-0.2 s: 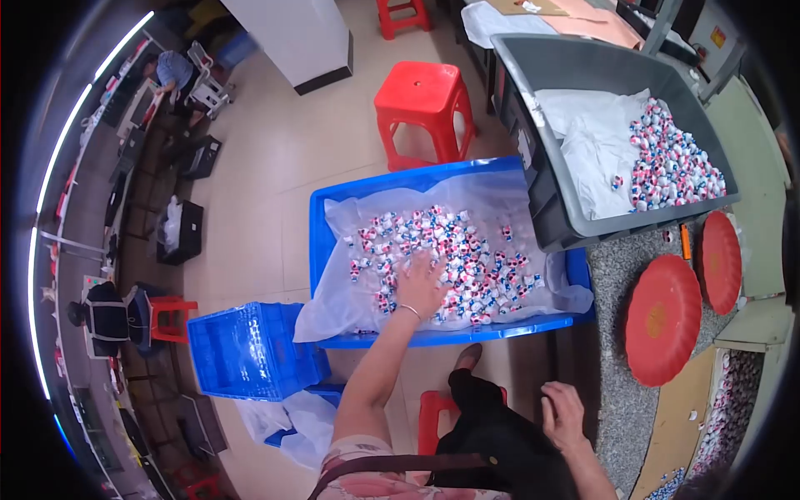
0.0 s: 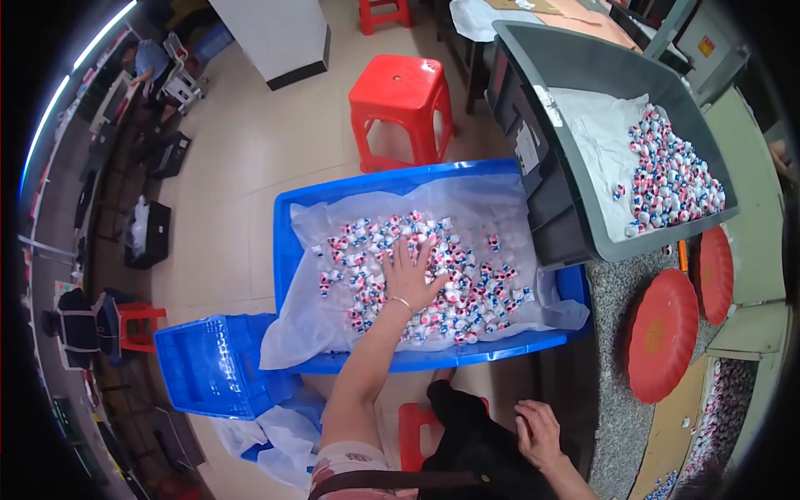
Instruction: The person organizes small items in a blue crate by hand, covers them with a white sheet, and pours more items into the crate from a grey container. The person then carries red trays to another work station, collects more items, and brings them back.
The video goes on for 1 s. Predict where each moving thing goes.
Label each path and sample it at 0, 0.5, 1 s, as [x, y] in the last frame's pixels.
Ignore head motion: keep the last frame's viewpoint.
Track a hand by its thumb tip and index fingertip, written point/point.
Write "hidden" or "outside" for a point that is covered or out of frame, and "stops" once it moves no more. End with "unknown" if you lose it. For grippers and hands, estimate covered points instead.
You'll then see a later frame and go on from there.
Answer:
left hand: [444, 274]/[429, 240] [461, 278]/[460, 247] [382, 281]/[381, 253]
right hand: [521, 418]/[521, 409] [505, 400]/[503, 388] [491, 396]/[490, 385]

